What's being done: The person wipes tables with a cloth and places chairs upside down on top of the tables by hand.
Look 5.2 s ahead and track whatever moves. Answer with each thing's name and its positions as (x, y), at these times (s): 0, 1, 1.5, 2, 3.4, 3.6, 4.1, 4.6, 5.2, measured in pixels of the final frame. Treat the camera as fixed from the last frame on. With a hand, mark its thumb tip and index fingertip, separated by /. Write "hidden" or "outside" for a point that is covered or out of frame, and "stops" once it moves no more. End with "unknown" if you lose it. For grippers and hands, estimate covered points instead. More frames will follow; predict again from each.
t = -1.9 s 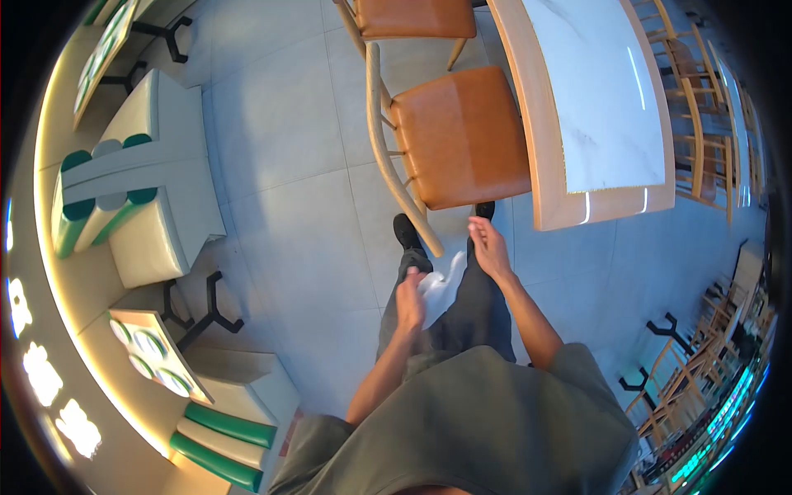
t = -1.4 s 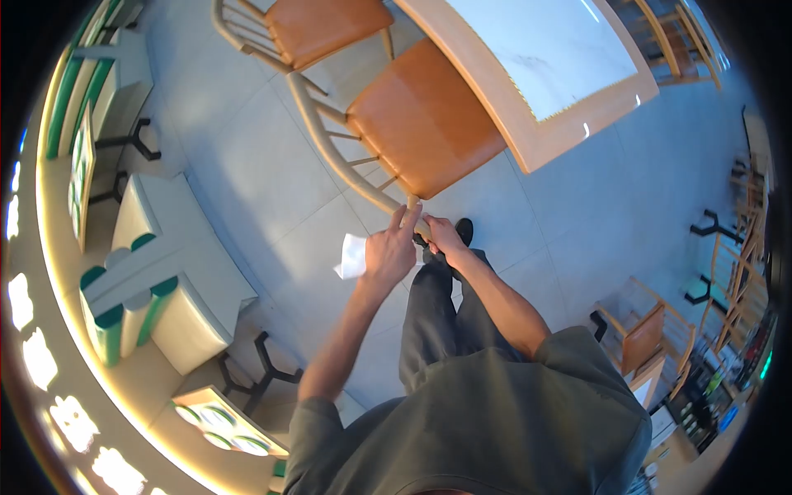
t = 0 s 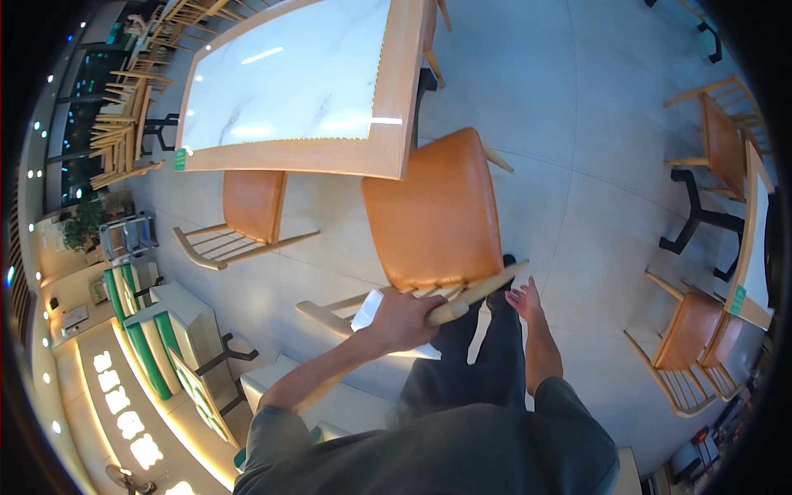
white cloth: (371, 312) (459, 375) (409, 407) (370, 348) (172, 227) (187, 247) (182, 234) (192, 233) (193, 230)
wooden chair with orange seat: (433, 223) (552, 221) (606, 242) (418, 101) (303, 119) (306, 122) (279, 126) (292, 130) (299, 127)
left hand: (434, 327)/(442, 305) (495, 343)/(488, 310) (387, 362)/(381, 348) (317, 312)/(319, 307) (151, 182)/(162, 197) (170, 207)/(179, 224) (172, 203)/(178, 216) (165, 185)/(176, 198) (162, 187)/(175, 200)
right hand: (529, 274)/(518, 285) (649, 296)/(639, 288) unknown

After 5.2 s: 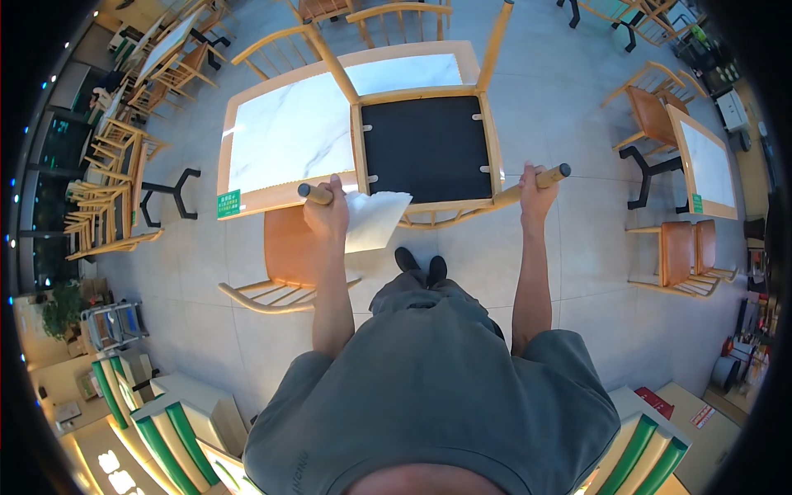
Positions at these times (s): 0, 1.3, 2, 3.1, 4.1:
white cloth: (374, 219) (271, 383) (257, 400) (190, 314) (113, 304)
wooden chair with orange seat: (292, 249) (292, 249) (296, 241) (202, 266) (144, 273)
left hand: (336, 176)/(341, 194) (244, 376)/(249, 373) (242, 397)/(250, 397) (175, 306)/(183, 303) (108, 299)/(108, 299)
right hand: (527, 163)/(525, 181) (302, 279)/(311, 279) (236, 289)/(245, 284) (155, 281)/(158, 280) (116, 285)/(118, 265)

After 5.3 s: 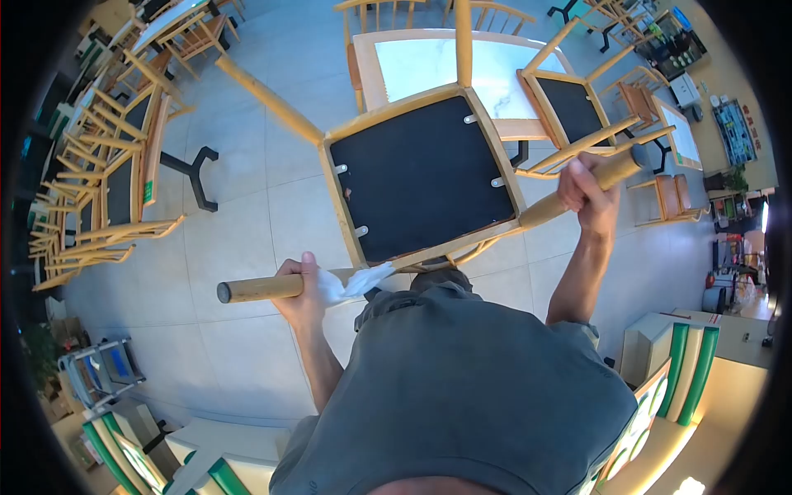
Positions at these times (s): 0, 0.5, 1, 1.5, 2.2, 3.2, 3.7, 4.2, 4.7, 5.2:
white cloth: (353, 283) (453, 176) (448, 149) (452, 138) (441, 149) (353, 236) (275, 250) (233, 183) (211, 141) (229, 86)
wooden chair with orange seat: (421, 177) (465, 124) (462, 109) (462, 105) (451, 111) stops
left hand: (306, 253)/(311, 279) (426, 144)/(418, 168) (420, 121)/(418, 142) (428, 114)/(425, 130) (417, 127)/(416, 146) (327, 204)/(323, 205) (244, 217)/(244, 222) (246, 215)/(245, 224) (218, 124)/(219, 129) (228, 80)/(228, 84)
right hand: (566, 160)/(582, 191) (594, 134)/(600, 153) (575, 116)/(582, 132) (570, 109)/(578, 124) (555, 118)/(562, 130) (540, 151)/(552, 156) (399, 214)/(401, 222) (342, 123)/(344, 132) (323, 103)/(324, 109) (326, 56)/(324, 62)

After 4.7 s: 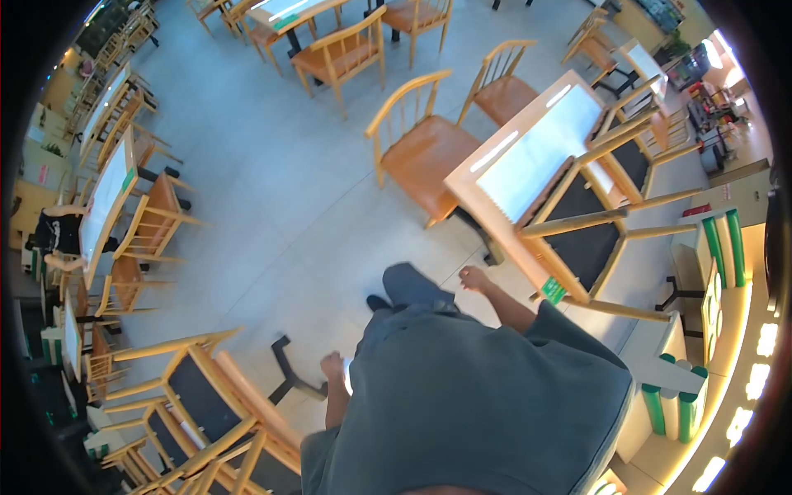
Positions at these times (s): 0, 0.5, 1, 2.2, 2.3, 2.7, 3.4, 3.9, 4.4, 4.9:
white cloth: (348, 375) (287, 291) hidden (407, 68) (401, 75) (385, 75) (381, 86) (373, 33) (405, 30) (412, 43)
wooden chair with orange seat: (427, 161) (427, 161) (427, 161) (432, 141) (430, 141) (416, 134) (376, 142) (349, 153) (339, 132) (331, 102)
left hand: (337, 353)/(339, 355) (280, 285)/(281, 288) (259, 203)/(263, 208) (379, 91)/(398, 99) (371, 95)/(387, 104) (364, 92)/(372, 98) (365, 113)/(375, 117) (356, 57)/(364, 62) (405, 46)/(412, 53) (429, 51)/(459, 63)
right hand: (459, 275)/(459, 278) (399, 203)/(402, 213) (392, 134)/(394, 141) (383, 131)/(377, 135) (381, 123)/(375, 128) (375, 100)/(370, 106) (318, 141)/(325, 144) (257, 172)/(279, 180) (217, 164)/(233, 156) (313, 60)/(308, 63)

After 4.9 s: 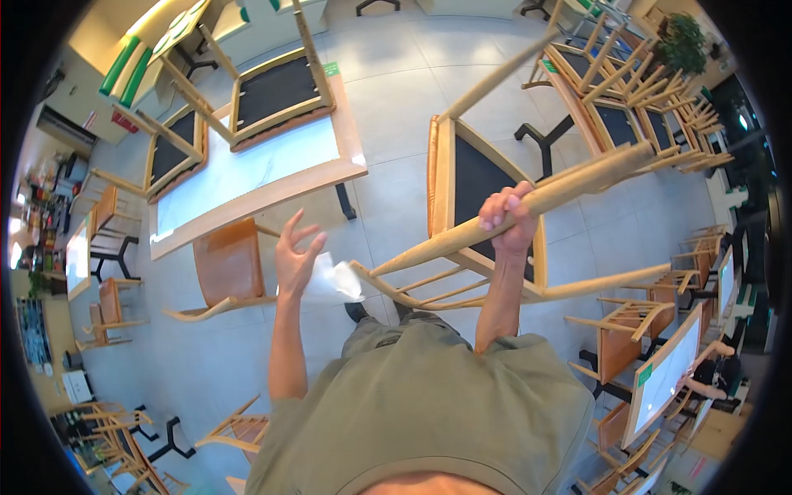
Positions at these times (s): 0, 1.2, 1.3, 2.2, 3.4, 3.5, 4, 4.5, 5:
white cloth: (332, 280) (294, 292) (262, 304) (199, 279) (213, 277) (216, 281) (226, 307) (234, 362) (201, 397)
wooden chair with orange seat: (480, 204) (373, 198) (348, 206) (258, 187) (274, 180) stops
left hand: (326, 238)/(302, 211) (369, 280)/(351, 278) (297, 262)/(283, 270) (181, 251)/(185, 263) (205, 240)/(206, 247) (208, 245)/(208, 249) (210, 267)/(201, 263) (207, 344)/(212, 345) (177, 384)/(182, 384)
right hand: (510, 197)/(513, 206) (606, 217)/(569, 194) (595, 220)/(547, 233) (324, 187)/(317, 221) (357, 179)/(335, 194) (359, 180)/(336, 195) (375, 186)/(346, 185) (362, 259)/(361, 266) (202, 306)/(209, 310)

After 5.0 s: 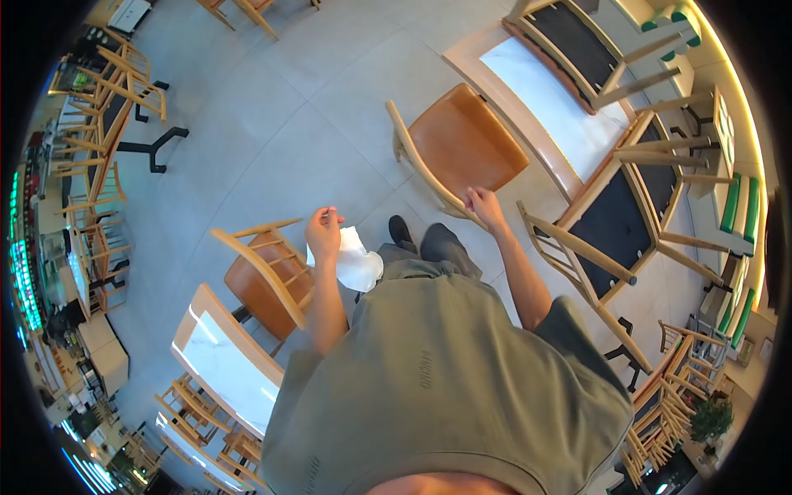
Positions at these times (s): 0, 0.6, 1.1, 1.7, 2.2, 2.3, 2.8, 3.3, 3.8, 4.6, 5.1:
white cloth: (355, 262) (299, 221) (275, 177) (274, 138) (252, 120) (246, 117) (206, 55) (221, 82) (198, 152) (226, 68) (342, 60)
wooden chair with orange seat: (462, 146) (467, 141) (462, 133) (384, 95) (317, 64) (315, 66) (274, 34) (247, 52) (239, 53) (348, 42) (466, 91)
left hand: (333, 208)/(335, 211) (271, 198)/(274, 203) (257, 154)/(261, 160) (263, 97)/(267, 104) (222, 96)/(234, 99) (210, 92)/(218, 94) (203, 23)/(206, 23) (233, 36)/(236, 28) (178, 143)/(179, 152) (224, 46)/(229, 43) (349, 38)/(357, 37)
right hand: (468, 190)/(465, 201) (387, 126)/(398, 124) (414, 97)/(419, 97) (362, 56)/(365, 60) (327, 46)/(335, 50) (355, 56)/(362, 60) (416, 30)/(434, 38) (145, 51)/(160, 47) (176, 38)/(188, 38) (362, 42)/(365, 71) (517, 185)/(505, 216)

